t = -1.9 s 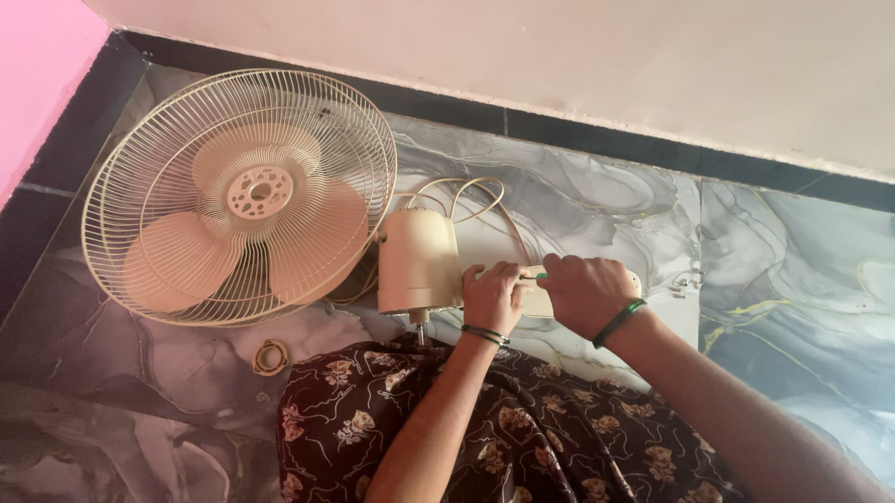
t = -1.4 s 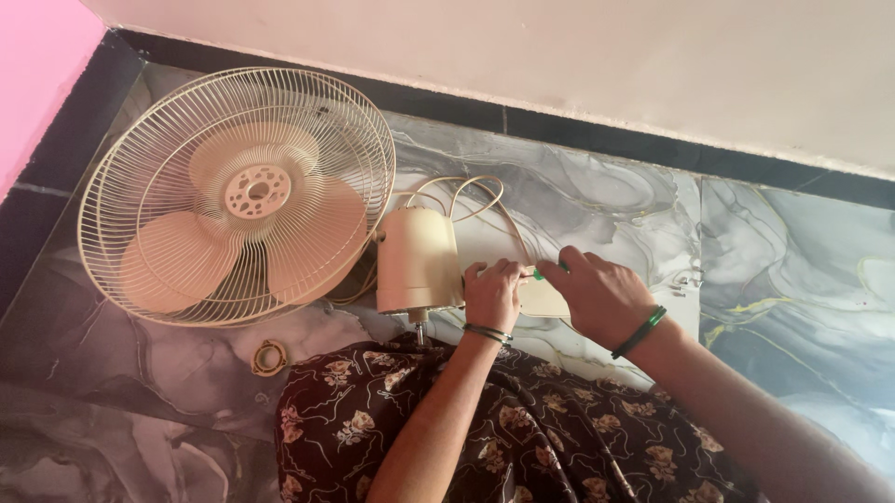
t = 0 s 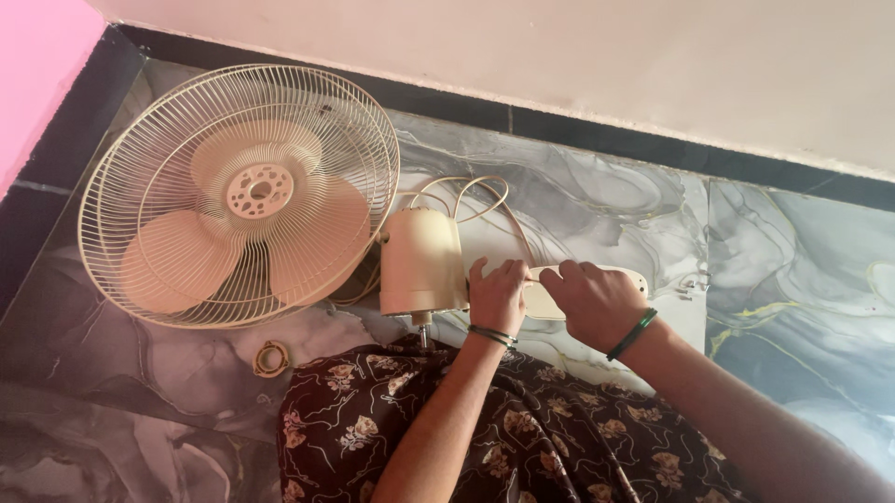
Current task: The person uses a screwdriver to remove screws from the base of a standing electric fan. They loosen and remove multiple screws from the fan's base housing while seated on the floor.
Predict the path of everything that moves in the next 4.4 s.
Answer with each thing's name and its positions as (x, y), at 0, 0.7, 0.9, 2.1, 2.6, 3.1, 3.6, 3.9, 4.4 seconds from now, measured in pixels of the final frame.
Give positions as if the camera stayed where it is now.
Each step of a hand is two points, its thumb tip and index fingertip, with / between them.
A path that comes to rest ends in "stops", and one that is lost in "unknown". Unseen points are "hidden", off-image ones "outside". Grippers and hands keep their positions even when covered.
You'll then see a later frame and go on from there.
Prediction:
green-handled screwdriver: (548, 281) (551, 277) (552, 278) (554, 276) (557, 285) (557, 298) (558, 304) (548, 303) (542, 332)
left hand: (522, 279)/(524, 277) (526, 280)/(528, 279) (526, 282)/(533, 278) (526, 282)/(528, 278) (541, 308)/(513, 284) (543, 314)/(519, 293) (540, 314)/(517, 289) (534, 305)/(521, 289) (531, 303)/(520, 285)
right hand: (567, 294)/(549, 279) (562, 293)/(549, 268) (561, 281)/(559, 280) (558, 288)/(557, 256) (568, 298)/(554, 279) (563, 303)/(568, 306) (553, 317)/(545, 288) (555, 326)/(558, 320) (545, 316)/(529, 310)

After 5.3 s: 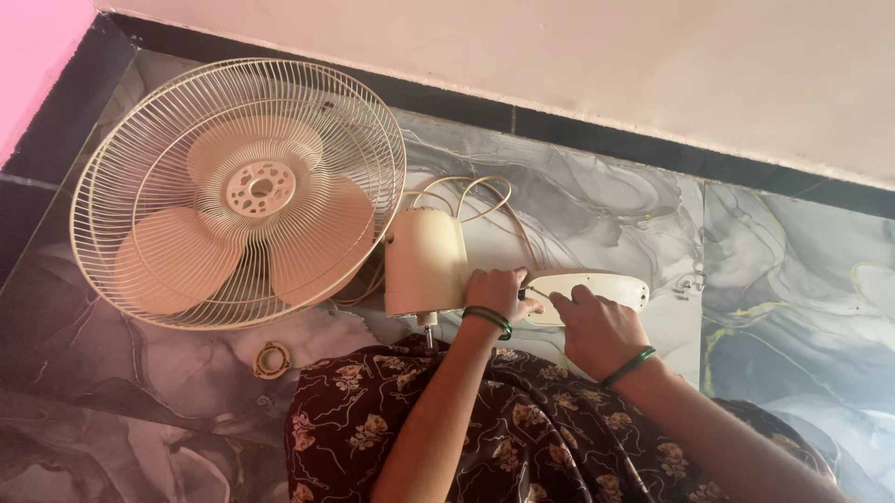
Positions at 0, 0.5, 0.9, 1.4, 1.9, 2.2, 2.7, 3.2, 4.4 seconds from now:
green-handled screwdriver: (561, 305) (557, 302) (550, 325) (565, 300) (560, 303) (555, 304) (565, 303) (565, 313) (554, 295)
right hand: (571, 322)/(553, 297) (565, 318)/(548, 295) (558, 319)/(543, 313) (578, 314)/(561, 296) (575, 321)/(559, 306) (564, 327)/(560, 318) (564, 297)/(558, 303) (564, 313)/(558, 303) (549, 301)/(556, 301)

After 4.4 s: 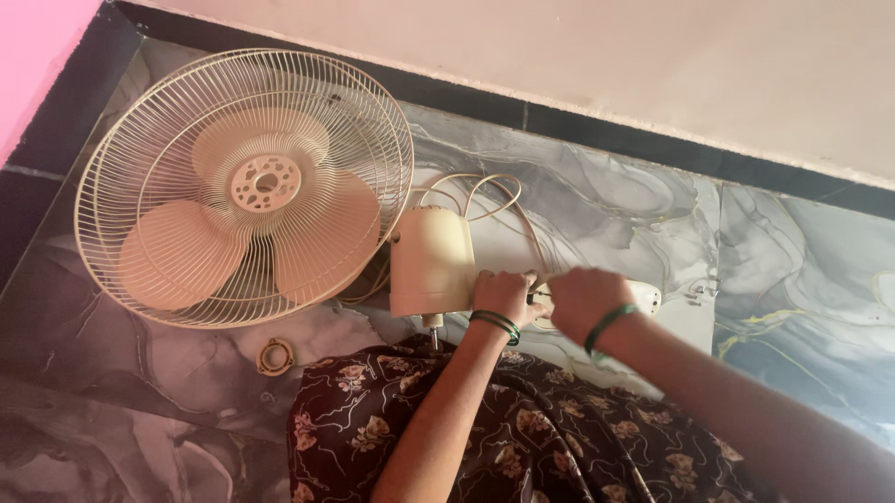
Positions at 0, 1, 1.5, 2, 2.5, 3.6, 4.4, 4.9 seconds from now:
green-handled screwdriver: (564, 298) (575, 314) (564, 312) (571, 303) (550, 322) (574, 311) (568, 303) (558, 336)
left hand: (551, 318)/(531, 291) (552, 317)/(532, 279) (550, 317)/(531, 284) (549, 316)/(532, 287) (540, 304)/(531, 282) (553, 315)/(531, 286) (555, 316)/(533, 289) (546, 311)/(531, 288)
right hand: (559, 304)/(566, 304) (579, 332)/(570, 305) (575, 337)/(557, 304) (569, 297)/(554, 303) (557, 310)/(546, 300) (574, 326)/(568, 304) (572, 313)/(562, 303) (568, 333)/(548, 324)

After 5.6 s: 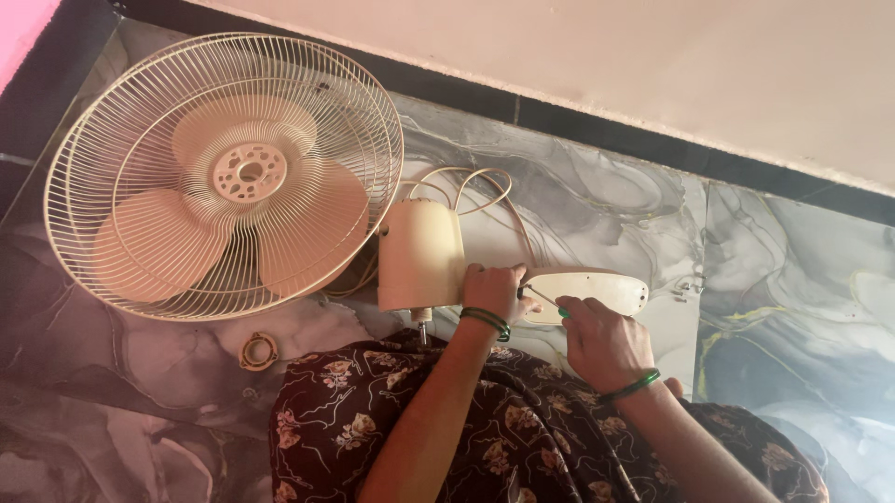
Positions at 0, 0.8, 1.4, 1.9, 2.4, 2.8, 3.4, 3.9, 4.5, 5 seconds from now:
green-handled screwdriver: (562, 310) (559, 299) (558, 291) (555, 285) (549, 280) (555, 287) (551, 286) (551, 284) (555, 286) (566, 281)
left hand: (542, 311)/(520, 280) (542, 308)/(541, 265) (534, 282)/(531, 282) (544, 294)/(531, 275) (531, 280)/(532, 276) (539, 291)/(532, 276) (537, 283)/(537, 277) stops
right hand: (568, 320)/(561, 303) (561, 305)/(558, 303) (575, 313)/(560, 272) (551, 293)/(570, 288) (564, 297)/(558, 273) (553, 284)/(576, 288) (548, 292)/(563, 289) (556, 292)/(557, 279) (568, 298)/(560, 277) (576, 289)/(590, 272)

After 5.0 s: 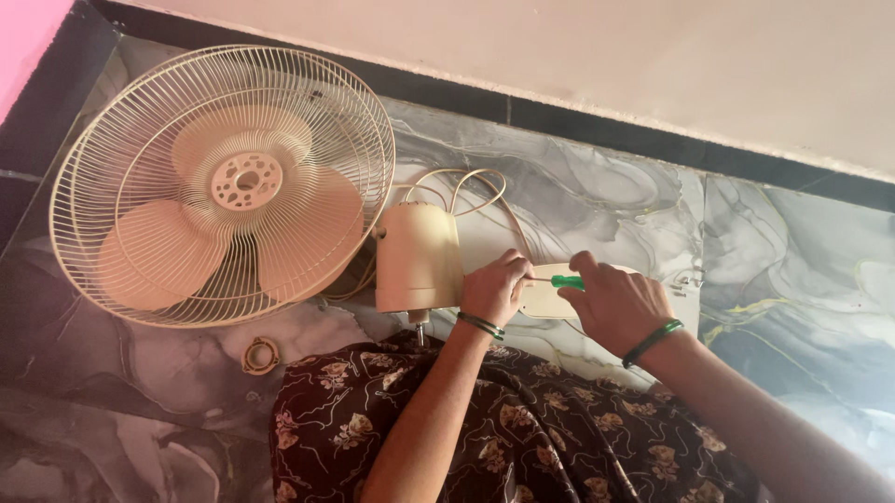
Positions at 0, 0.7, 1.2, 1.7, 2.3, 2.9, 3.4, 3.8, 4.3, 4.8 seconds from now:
green-handled screwdriver: (558, 281) (551, 279) (553, 285) (555, 284) (557, 283) (552, 280) (547, 291) (552, 287) (550, 320) (552, 306)
left hand: (530, 279)/(530, 275) (525, 278)/(528, 275) (536, 286)/(529, 276) (534, 287)/(539, 270) (531, 283)/(535, 276) (529, 285)/(534, 274) (526, 294)/(512, 280) (536, 300)/(517, 285) (533, 301)/(514, 286) (534, 308)/(512, 284)
right hand: (567, 288)/(581, 271) (547, 288)/(563, 267) (550, 277)/(573, 280) (562, 283)/(562, 276) (552, 280)/(571, 279) (556, 285)/(562, 284) (557, 312)/(547, 299) (551, 287)/(551, 286) (555, 316)/(541, 315) (561, 328)/(542, 302)

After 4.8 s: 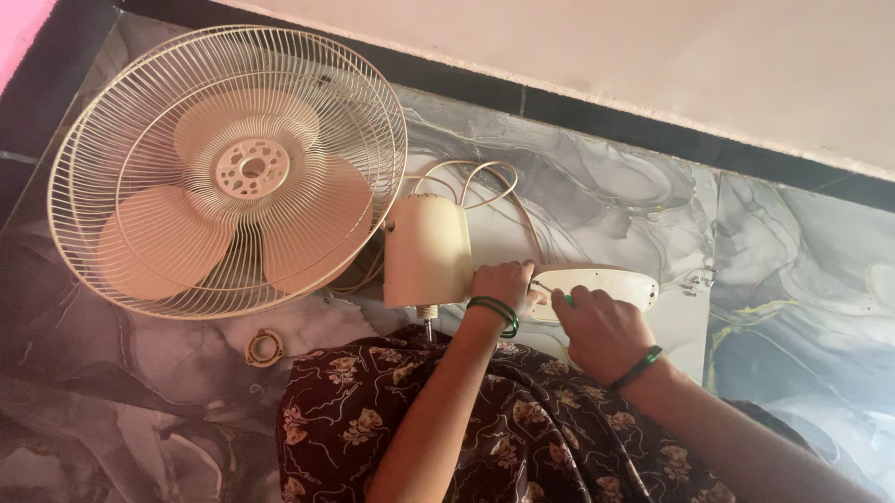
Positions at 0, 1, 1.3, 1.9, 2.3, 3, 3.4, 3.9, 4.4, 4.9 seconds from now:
green-handled screwdriver: (568, 300) (553, 330) (563, 308) (560, 326) (559, 327) (563, 297) (559, 301) (555, 298) (557, 303) (558, 291)
left hand: (547, 301)/(524, 277) (538, 299)/(526, 276) (545, 303)/(529, 269) (532, 296)/(530, 269) (538, 297)/(540, 263) (541, 289)/(533, 284) stops
right hand: (576, 323)/(557, 296) (560, 322)/(542, 312) (569, 327)/(556, 295) (563, 313)/(544, 302) (559, 319)/(552, 301) (570, 308)/(571, 290) (561, 308)/(559, 295) (541, 289)/(553, 288) (546, 304)/(546, 285) (539, 286)/(558, 280)

